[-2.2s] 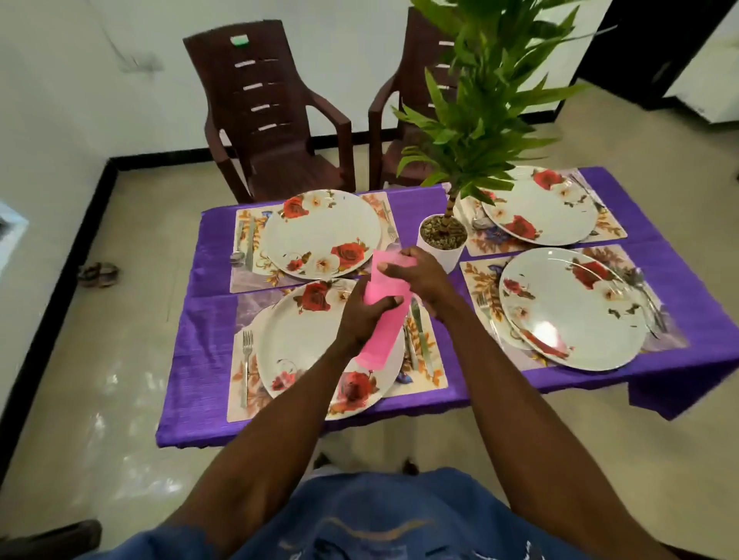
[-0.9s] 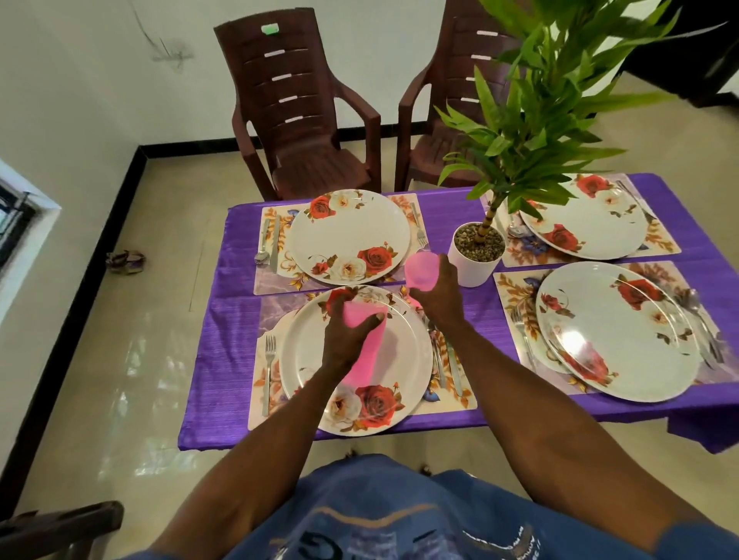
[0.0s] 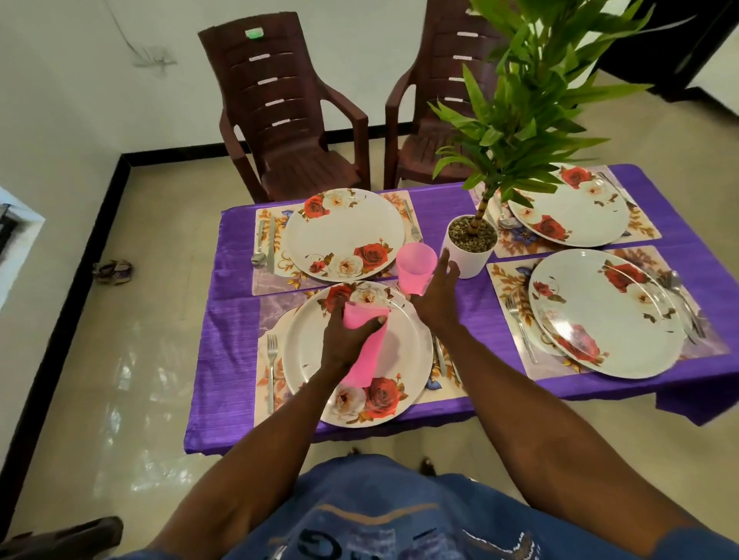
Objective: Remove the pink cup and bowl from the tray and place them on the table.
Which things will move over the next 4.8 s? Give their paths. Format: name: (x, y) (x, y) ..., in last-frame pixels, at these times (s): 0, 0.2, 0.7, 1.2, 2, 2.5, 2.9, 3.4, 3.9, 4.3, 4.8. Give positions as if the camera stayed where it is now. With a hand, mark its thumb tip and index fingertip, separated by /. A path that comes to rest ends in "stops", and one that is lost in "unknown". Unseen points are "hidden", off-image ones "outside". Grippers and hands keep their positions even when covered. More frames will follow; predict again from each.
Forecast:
translucent pink cup: hidden hidden hidden hidden (696, 229) (693, 210) (661, 224) (651, 231) stops
translucent pink cup: (363, 352) (392, 354) (497, 350) (646, 353) (666, 279) (650, 275) (665, 288) (650, 294) (690, 291) outside outside
left hand: (385, 316)/(353, 294) (406, 316)/(392, 303) (513, 298)/(507, 310) (697, 316)/(655, 317) (711, 253)/(667, 231) (665, 237)/(618, 236) (676, 248)/(625, 253) (664, 255)/(612, 256) (707, 251)/(659, 259) outside outside
right hand: (407, 294)/(447, 255) (443, 307)/(447, 289) (522, 300)/(517, 306) (674, 314)/(668, 316) (715, 213)/(705, 225) (702, 219)/(732, 188) (677, 235)/(691, 201) (663, 242)/(675, 212) (696, 253)/(718, 225) outside outside

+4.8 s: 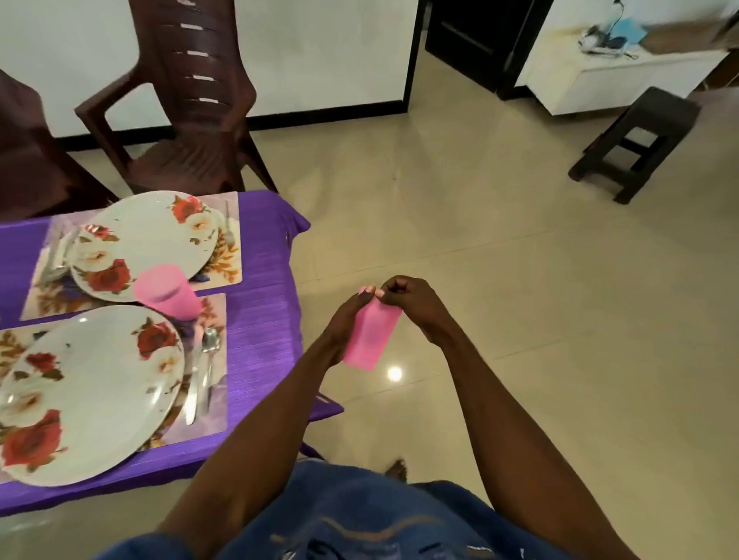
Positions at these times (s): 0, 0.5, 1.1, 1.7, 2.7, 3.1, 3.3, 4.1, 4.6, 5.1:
translucent pink cup: hidden hidden hidden hidden (9, 218) outside outside (11, 284) (26, 289) (26, 289)
translucent pink cup: (371, 334) (391, 248) (306, 133) (193, 104) (75, 217) (77, 238) (88, 237) (97, 251) (58, 232) outside
left hand: (374, 289)/(385, 305) (398, 210)/(401, 228) (312, 106)/(310, 119) (193, 81)/(173, 80) (30, 180)/(25, 226) (40, 211)/(65, 236) (47, 209)/(77, 233) (60, 221)/(91, 249) (18, 201)/(43, 229) outside
right hand: (376, 293)/(380, 301) (403, 209)/(402, 212) (304, 100)/(304, 97) (172, 75)/(177, 77) (7, 177)/outside outside outside unknown

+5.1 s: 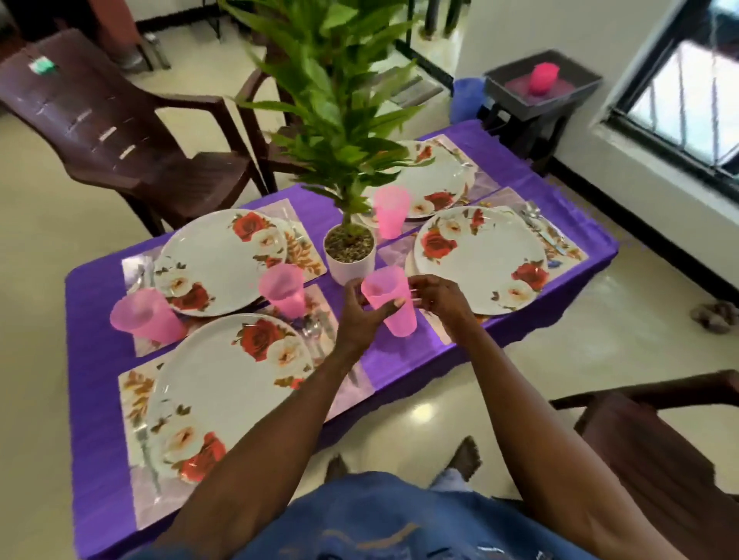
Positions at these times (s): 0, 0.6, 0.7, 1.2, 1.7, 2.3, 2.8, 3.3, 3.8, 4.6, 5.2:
translucent pink cup: (390, 299) (516, 251) (521, 236) (514, 178) (493, 182) stops
left hand: (401, 302)/(373, 284) (504, 227)/(507, 232) (499, 223)/(503, 228) (482, 217)/(489, 220) (481, 211)/(484, 219) (481, 215)/(484, 219) (499, 209)/(498, 215) (564, 182)/(561, 193) (633, 186)/(629, 191) (576, 108)/(573, 113) (547, 66)/(543, 71)
right hand: (417, 298)/(407, 287) (515, 248)/(537, 219) (520, 232)/(545, 205) (513, 178)/(535, 154) (497, 187)/(509, 158) (496, 191)/(512, 151) (536, 200)/(539, 194) (597, 187)/(589, 191) (670, 178)/(663, 183) (620, 101)/(614, 105) (580, 65)/(576, 70)

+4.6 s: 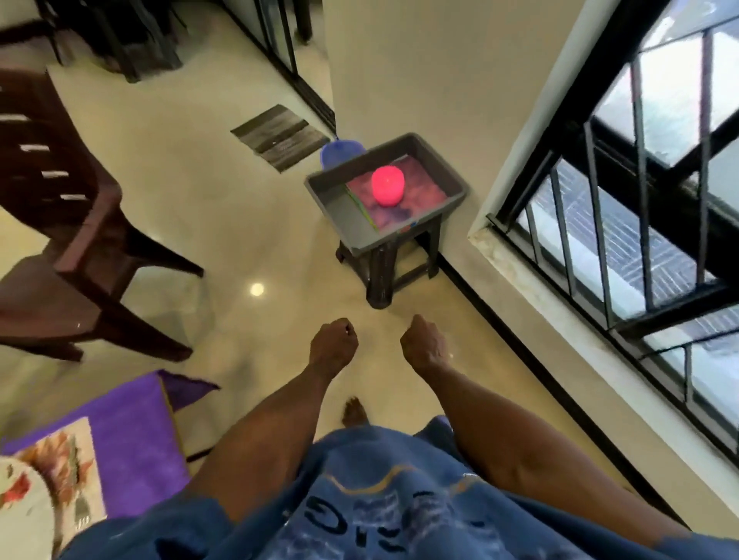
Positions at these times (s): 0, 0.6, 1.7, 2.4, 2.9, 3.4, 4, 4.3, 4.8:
bright pink bowl: hidden (389, 155) (387, 172) (351, 190) (208, 293) (115, 321) (2, 373) outside outside
left hand: (348, 335)/(349, 336) (353, 212)/(350, 216) (371, 187)/(376, 185) (355, 206)/(361, 209) (218, 300)/(244, 327) (149, 358)/(151, 358) (23, 408)/(27, 409) outside outside
right hand: (414, 331)/(411, 328) (401, 211)/(397, 216) (388, 194)/(392, 199) (354, 208)/(351, 215) (201, 327)/(205, 325) (102, 342)/(91, 336) outside outside outside

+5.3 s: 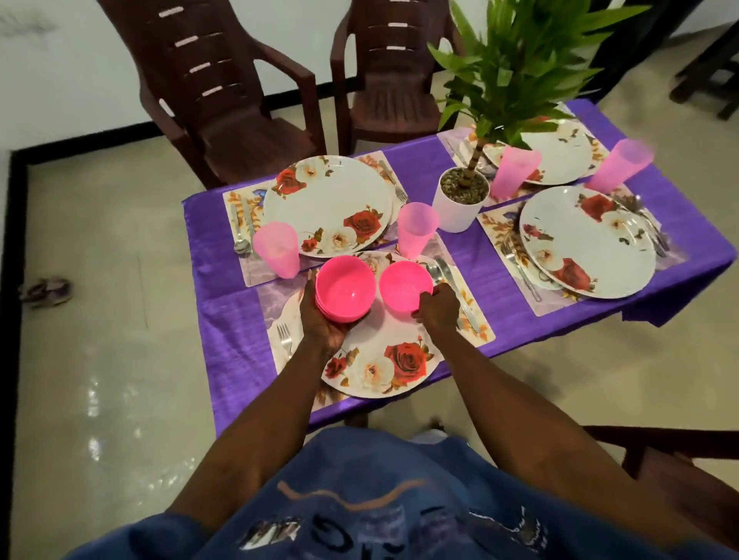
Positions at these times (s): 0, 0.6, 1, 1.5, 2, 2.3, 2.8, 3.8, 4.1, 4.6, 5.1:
bright pink bowl: (345, 288) (357, 325) (358, 331) (432, 317) (523, 279) (578, 254) (624, 210) (608, 212) (619, 210) stops
bright pink bowl: hidden hidden hidden hidden hidden hidden (579, 230) (584, 216) (613, 207) (720, 195) outside
left hand: (318, 277)/(340, 277) (335, 328)/(351, 320) (338, 334)/(352, 328) (419, 302)/(436, 302) (510, 263)/(519, 268) (568, 241)/(572, 249) (568, 221)/(567, 224) (578, 200)/(559, 209) (617, 187)/(585, 198) (719, 172)/(698, 179) outside
right hand: (427, 298)/(430, 294) (424, 290)/(428, 291) (431, 289)/(433, 280) (476, 276)/(473, 287) (553, 270)/(563, 271) (616, 238)/(616, 244) (661, 216)/(654, 213) (636, 219)/(630, 219) (651, 204)/(652, 211) outside outside

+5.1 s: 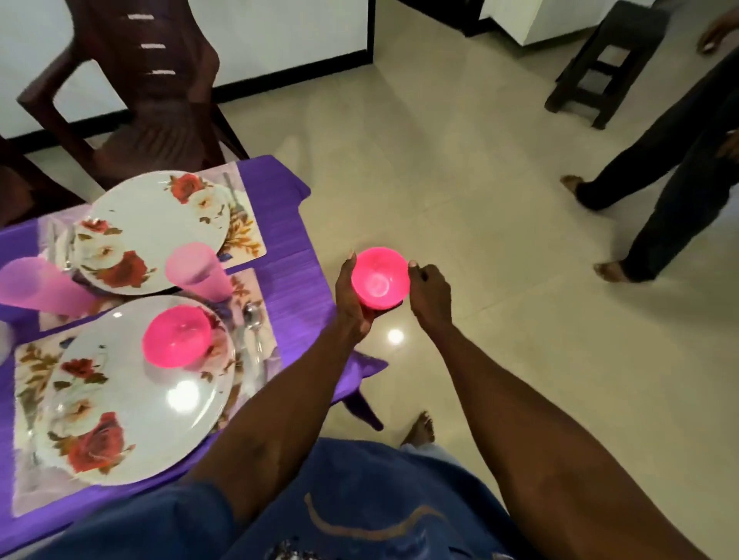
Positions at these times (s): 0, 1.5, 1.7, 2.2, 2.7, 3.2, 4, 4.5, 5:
bright pink bowl: (380, 277) (303, 77) (280, 67) (177, 91) (103, 177) (81, 216) (84, 223) (68, 210) (49, 197)
bright pink bowl: hidden hidden hidden (198, 126) (176, 202) (154, 217) (150, 207) (68, 185) outside
left hand: (357, 256)/(373, 263) (281, 82)/(289, 96) (259, 73)/(263, 92) (162, 112)/(172, 138) (177, 209)/(175, 218) (161, 212)/(170, 233) (155, 203)/(167, 222) (70, 191)/(69, 199) outside
right hand: (415, 263)/(414, 284) (307, 79)/(304, 78) (279, 71)/(277, 75) (168, 92)/(173, 102) (101, 181)/(108, 193) (79, 220)/(80, 232) (75, 225)/(74, 243) (23, 212)/(32, 212) outside

